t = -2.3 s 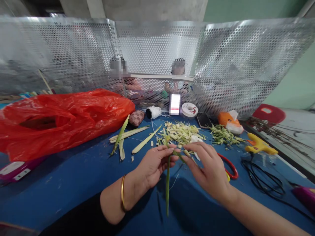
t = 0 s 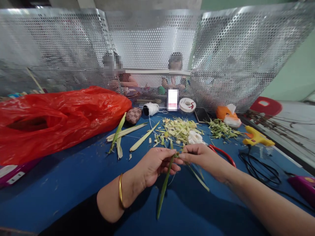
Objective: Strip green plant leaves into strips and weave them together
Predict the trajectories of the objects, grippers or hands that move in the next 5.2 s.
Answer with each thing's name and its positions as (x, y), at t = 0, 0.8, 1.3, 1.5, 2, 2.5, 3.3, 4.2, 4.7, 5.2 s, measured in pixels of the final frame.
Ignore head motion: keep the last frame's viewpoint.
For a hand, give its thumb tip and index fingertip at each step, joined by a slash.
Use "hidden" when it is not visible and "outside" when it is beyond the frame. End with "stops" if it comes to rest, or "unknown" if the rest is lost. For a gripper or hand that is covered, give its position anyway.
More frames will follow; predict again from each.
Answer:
woven green leaf strips: (175, 156) (175, 155) (173, 156) (177, 157) (179, 162) (173, 163) (172, 164) (173, 152) (170, 152) (176, 153)
left hand: (176, 152)/(180, 158) (177, 152)/(177, 157) (176, 151)/(176, 153) (178, 155)/(179, 157) (182, 161)/(182, 162) (179, 157)/(177, 158) (180, 153)/(178, 154) (173, 150)/(172, 148) (174, 150)/(173, 149) (177, 151)/(177, 152)
right hand: (178, 156)/(185, 163) (177, 157)/(180, 162) (178, 154)/(186, 162) (182, 148)/(187, 157) (181, 145)/(182, 155) (178, 170)/(172, 170) (173, 179)/(167, 179) (180, 151)/(190, 156) (184, 157)/(173, 152) (180, 150)/(185, 158)

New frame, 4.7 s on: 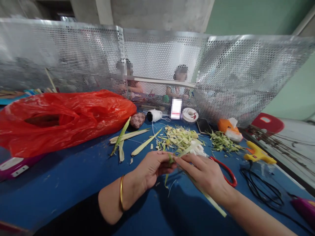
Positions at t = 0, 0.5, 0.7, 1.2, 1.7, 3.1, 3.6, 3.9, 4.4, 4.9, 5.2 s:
woven green leaf strips: (172, 160) (178, 161) (177, 161) (176, 160) (178, 157) (178, 161) stops
left hand: (176, 158)/(176, 157) (179, 159)/(179, 160) (180, 159)/(181, 162) (183, 159)/(183, 161) (184, 164)/(186, 159) (178, 162)/(175, 155) (177, 163)/(175, 154) (178, 163)/(173, 150) (178, 163)/(173, 150) (177, 166)/(169, 141) (178, 167)/(168, 139)
right hand: (185, 166)/(175, 160) (183, 159)/(187, 167) (183, 159)/(182, 157) (182, 160)/(182, 157) (182, 158)/(181, 154) (188, 157)/(194, 167) (194, 170)/(197, 177) (193, 169)/(196, 175) (190, 166)/(195, 173) (181, 161)/(186, 169) (181, 162)/(188, 171)

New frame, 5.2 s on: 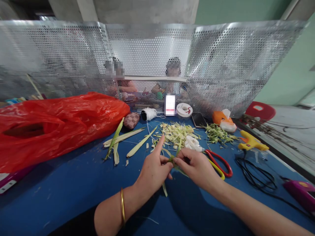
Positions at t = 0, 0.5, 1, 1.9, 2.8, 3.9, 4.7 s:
woven green leaf strips: (173, 160) (174, 163) (179, 174) (191, 183) (179, 161) (171, 155) (167, 151)
left hand: (173, 164)/(162, 137) (177, 166)/(166, 137) (176, 176)/(173, 142) (189, 190)/(193, 169) (182, 167)/(182, 162) (175, 157)/(171, 157) (169, 151)/(168, 148)
right hand: (176, 159)/(183, 167) (176, 160)/(177, 160) (174, 166)/(176, 168) (179, 150)/(180, 152) (180, 149)/(186, 158) (184, 159)/(186, 162) (167, 178)/(175, 185)

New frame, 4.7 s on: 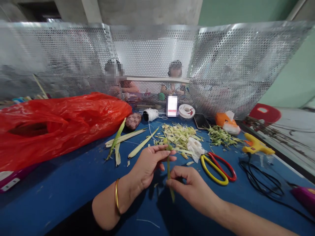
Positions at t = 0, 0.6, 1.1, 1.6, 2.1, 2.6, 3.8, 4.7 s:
woven green leaf strips: (169, 153) (179, 160) (181, 164) (179, 161) (172, 156) (174, 167) (185, 171) (177, 163)
left hand: (172, 153)/(170, 149) (179, 163)/(180, 157) (187, 171)/(182, 170) (183, 165)/(179, 164) (175, 156)/(169, 144) (184, 175)/(178, 143) (190, 178)/(189, 180) (178, 154)/(176, 163)
right hand: (169, 180)/(177, 188) (183, 149)/(185, 159) (180, 156)/(185, 161) (178, 154)/(183, 163) (181, 160)/(185, 167) (177, 164)/(177, 168) (181, 157)/(189, 163) (181, 163)/(180, 170)

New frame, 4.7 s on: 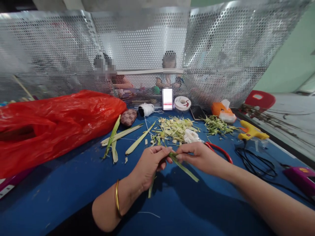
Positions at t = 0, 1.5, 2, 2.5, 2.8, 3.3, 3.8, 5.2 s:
woven green leaf strips: (173, 156) (175, 165) (169, 153) (170, 153) (169, 150) (175, 157) (176, 161) (183, 165)
left hand: (174, 147)/(172, 156) (179, 164)/(174, 167) (173, 149)/(169, 153) (172, 150)/(168, 152) (168, 142)/(170, 148) (179, 157)/(175, 160) (181, 166)/(177, 153) (186, 162)/(181, 176)
right hand: (177, 156)/(176, 162) (182, 152)/(175, 153) (174, 154)/(179, 160) (178, 155)/(186, 164) (176, 155)/(183, 163) (175, 150)/(180, 154) (181, 143)/(186, 150) (173, 152)/(177, 157)

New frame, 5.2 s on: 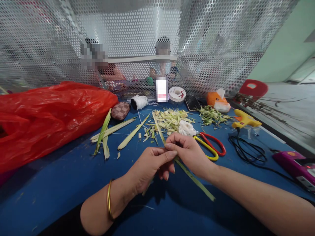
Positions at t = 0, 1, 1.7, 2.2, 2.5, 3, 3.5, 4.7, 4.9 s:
woven green leaf strips: (175, 158) (162, 138) (162, 141) (168, 146) (169, 150) (168, 148) (164, 145) (173, 142) (170, 146)
left hand: (178, 154)/(174, 169) (166, 142)/(165, 136) (168, 145)/(166, 141) (170, 149)/(171, 147) (174, 151)/(170, 157) (171, 144)/(170, 151) (166, 143)/(164, 142) (150, 127)/(152, 131) (173, 150)/(173, 150)
right hand: (165, 145)/(169, 149) (162, 154)/(167, 164) (160, 157)/(165, 167) (169, 137)/(173, 149) (168, 142)/(175, 148) (170, 134)/(172, 143) (168, 143)/(171, 148) (175, 135)/(177, 137) (170, 141)/(172, 143)

